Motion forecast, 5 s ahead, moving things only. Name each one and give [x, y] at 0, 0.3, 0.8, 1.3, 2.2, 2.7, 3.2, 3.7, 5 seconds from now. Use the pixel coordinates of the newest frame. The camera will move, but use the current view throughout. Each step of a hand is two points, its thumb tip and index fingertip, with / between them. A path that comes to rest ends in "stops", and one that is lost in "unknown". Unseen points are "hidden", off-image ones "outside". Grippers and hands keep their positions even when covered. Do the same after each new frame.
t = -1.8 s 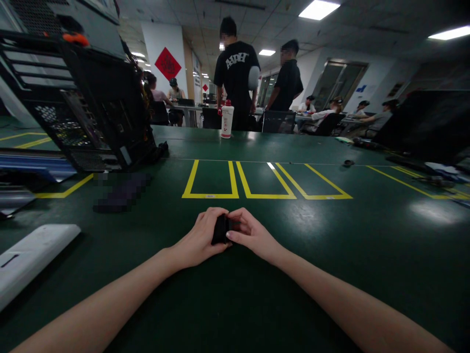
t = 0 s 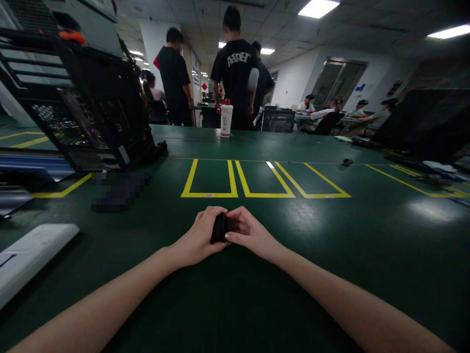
right hand: [229, 237]/[228, 219] [230, 231]/[228, 220] [230, 232]/[229, 220] [234, 228]/[235, 215] [227, 231]/[226, 221] [228, 230]/[227, 219] [227, 235]/[228, 223] stops

